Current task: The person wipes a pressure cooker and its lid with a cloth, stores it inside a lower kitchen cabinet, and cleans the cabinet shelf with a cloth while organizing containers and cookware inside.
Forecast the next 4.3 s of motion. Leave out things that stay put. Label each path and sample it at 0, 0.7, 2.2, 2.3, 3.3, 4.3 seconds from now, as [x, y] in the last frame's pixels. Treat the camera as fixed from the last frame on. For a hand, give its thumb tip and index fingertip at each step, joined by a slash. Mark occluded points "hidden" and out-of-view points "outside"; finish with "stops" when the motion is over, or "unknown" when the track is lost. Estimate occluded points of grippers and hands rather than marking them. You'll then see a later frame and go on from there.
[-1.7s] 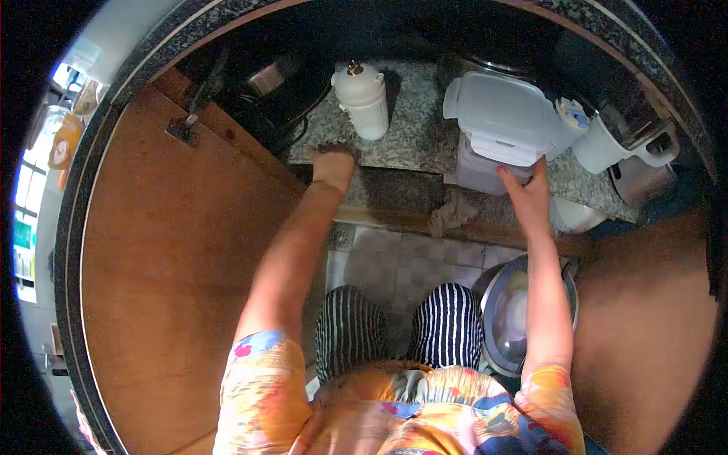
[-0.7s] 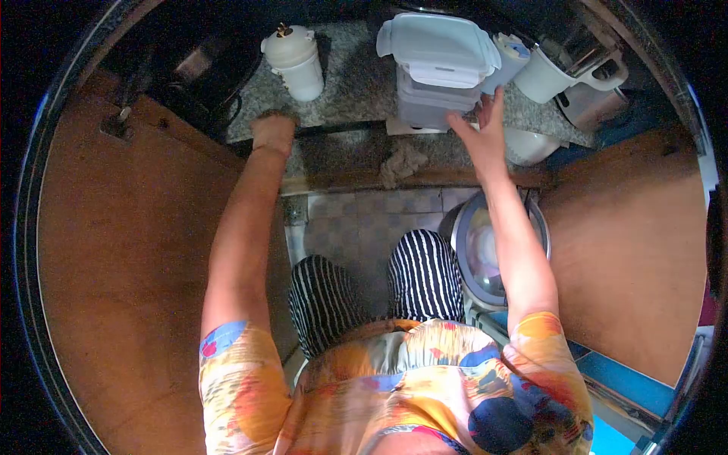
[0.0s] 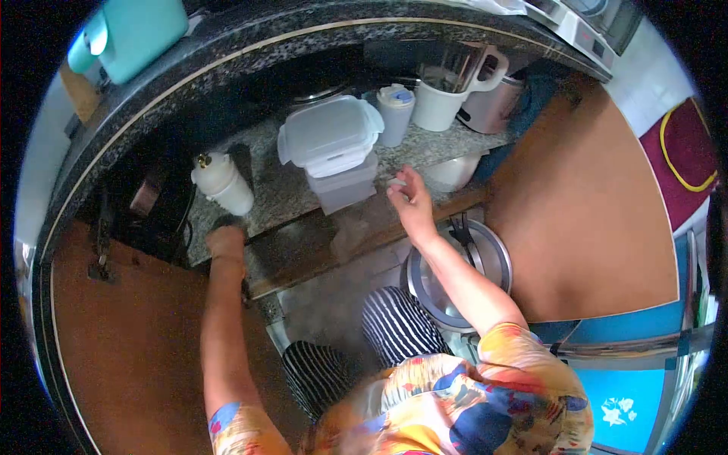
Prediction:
pale blue lidded tumbler: [395, 115] [397, 116] [480, 114] [482, 113] hidden hidden
left hand: [235, 241]/[235, 244] [233, 247]/[233, 252] [237, 251]/[228, 254] [237, 251]/[228, 254] [236, 250]/[234, 251] [240, 260]/[240, 251]
right hand: [390, 193]/[406, 168] [386, 147]/[417, 124] [462, 128]/[487, 123] [463, 126]/[489, 121] [417, 193]/[436, 166] [225, 215]/[244, 177]

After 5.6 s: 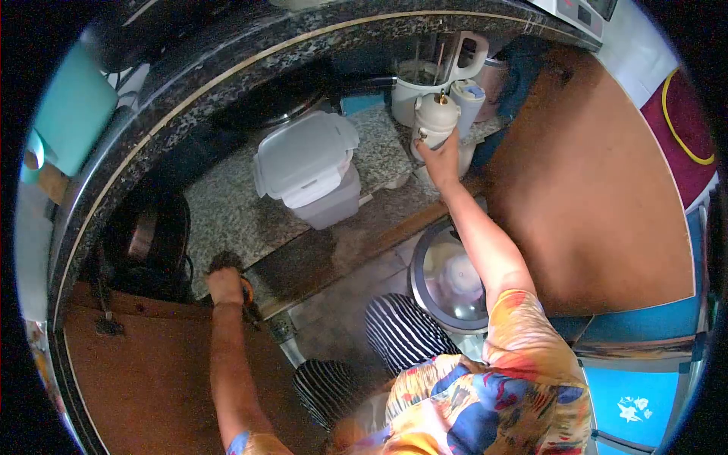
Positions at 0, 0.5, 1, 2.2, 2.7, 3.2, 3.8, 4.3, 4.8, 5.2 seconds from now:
left hand: [231, 278]/[230, 280] [230, 277]/[230, 281] [237, 283]/[236, 285] [242, 272]/[244, 267] [237, 283]/[239, 280] [234, 295]/[234, 293] [235, 291]/[236, 291] [240, 282]/[232, 286] [265, 155]/[268, 174] [271, 166]/[269, 174]
right hand: [419, 143]/[442, 123] [418, 129]/[447, 113] [423, 131]/[451, 117] [196, 426]/[149, 436] [102, 187]/[64, 142] [203, 182]/[128, 135] [330, 215]/[344, 167] [349, 191]/[359, 160] [355, 171]/[355, 165] [357, 172]/[349, 173]

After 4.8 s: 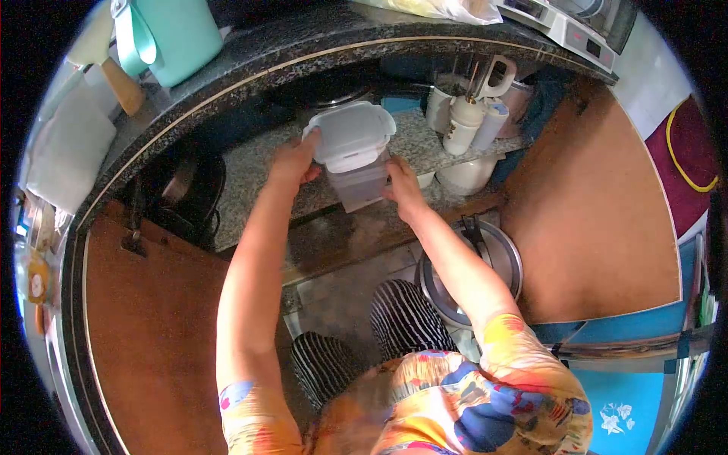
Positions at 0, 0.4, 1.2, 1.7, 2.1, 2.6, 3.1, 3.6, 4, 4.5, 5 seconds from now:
plastic container with white clip lids: [350, 136] [350, 141] [356, 133] [335, 107] [268, 144] [268, 195] [265, 195] [266, 195] [273, 195] [272, 193] [283, 206]
clear lidless plastic container: [359, 187] [361, 188] [362, 163] [362, 163] [362, 163] [362, 163] [362, 163] [366, 160] [357, 162] [363, 236] [313, 239]
left hand: [316, 130]/[312, 149] [318, 141]/[313, 149] [321, 133]/[315, 138] [289, 102]/[292, 107] [227, 146]/[230, 149] [240, 198]/[241, 200] [240, 196]/[242, 202] [238, 194]/[242, 199] [249, 193]/[262, 199] [246, 194]/[264, 196] [254, 205]/[272, 207]
right hand: [389, 160]/[388, 157] [390, 162]/[382, 163] [395, 128]/[380, 132] [378, 101]/[365, 105] [305, 131]/[295, 135] [297, 178]/[305, 168] [354, 228]/[362, 202] [357, 195]/[376, 162] [371, 187]/[373, 168] [389, 258]/[388, 242] [324, 251]/[319, 238]

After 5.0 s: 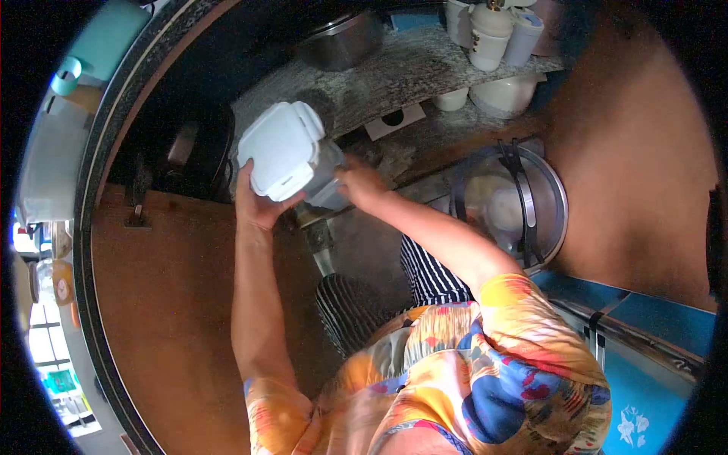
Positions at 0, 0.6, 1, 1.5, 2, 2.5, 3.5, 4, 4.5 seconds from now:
plastic container with white clip lids: [284, 151] [325, 179] [339, 168] [352, 175] [360, 172] [352, 173] [361, 176] [362, 170] [355, 175]
clear lidless plastic container: [328, 180] [359, 202] [369, 198] hidden hidden hidden hidden hidden [379, 190]
left hand: [250, 159]/[275, 154] [297, 189]/[315, 190] [320, 185]/[329, 188] [339, 201]/[344, 198] [345, 188]/[347, 189] [332, 187]/[341, 183] [341, 188]/[347, 190] [343, 179]/[344, 184] [337, 183]/[337, 187]
right hand: [341, 191]/[335, 177] [377, 205]/[362, 191] [380, 196]/[382, 189] [395, 199]/[393, 191] [395, 199]/[391, 187] [385, 193]/[385, 180] [389, 152]/[381, 157] [398, 160]/[393, 161] [378, 182]/[379, 179]

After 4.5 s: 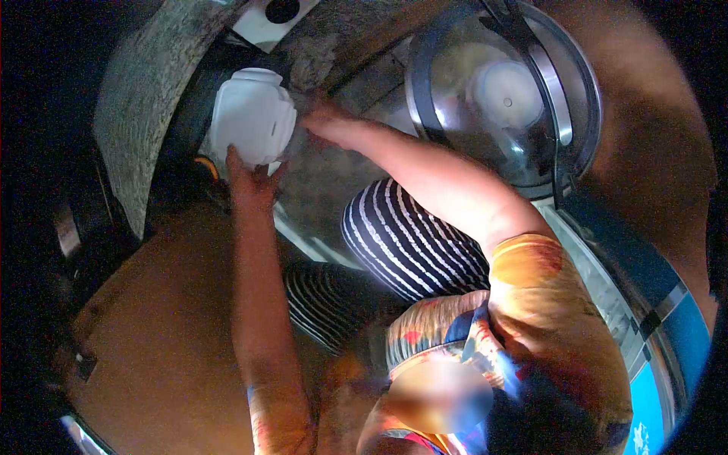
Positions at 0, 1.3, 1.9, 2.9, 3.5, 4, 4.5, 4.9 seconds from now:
plastic container with white clip lids: [254, 119] [259, 129] [288, 25] hidden hidden hidden hidden hidden
small clip-lid food container: hidden [328, 33] [328, 33] [328, 33] [328, 33] [328, 33] [429, 35] [433, 64]
left hand: [229, 145]/[244, 142] [161, 112]/[143, 98] [155, 90]/[146, 90] [129, 108]/[129, 95] unknown
right hand: [285, 120]/[294, 109] [301, 128]/[308, 115] [306, 4]/[320, 10] outside unknown

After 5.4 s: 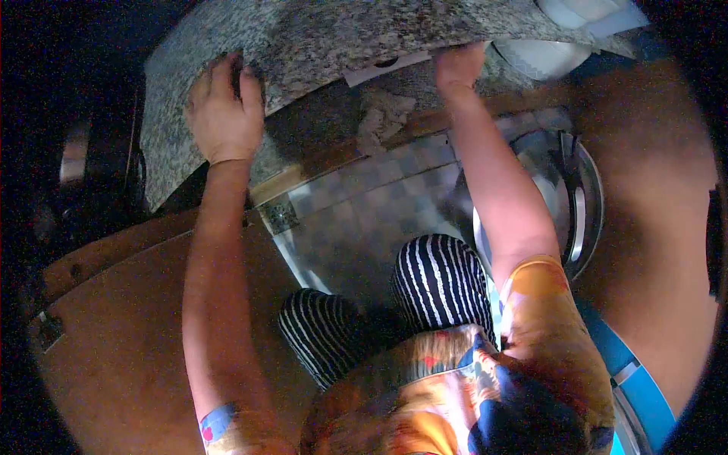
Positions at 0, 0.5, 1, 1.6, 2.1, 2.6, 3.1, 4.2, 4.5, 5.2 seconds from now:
left hand: [249, 72]/[236, 57] [262, 66]/[252, 45] [265, 71]/[258, 48] [268, 64]/[259, 44] [283, 62]/[271, 44] [276, 122]/[231, 103] unknown
right hand: [445, 35]/[457, 21] [435, 44]/[448, 22] [417, 23]/outside [409, 28]/outside [374, 159]/[375, 134] [346, 68]/[342, 28] [365, 78]/[349, 20] [378, 69]/[356, 18] [376, 74]/[353, 19] [381, 54]/[353, 14]

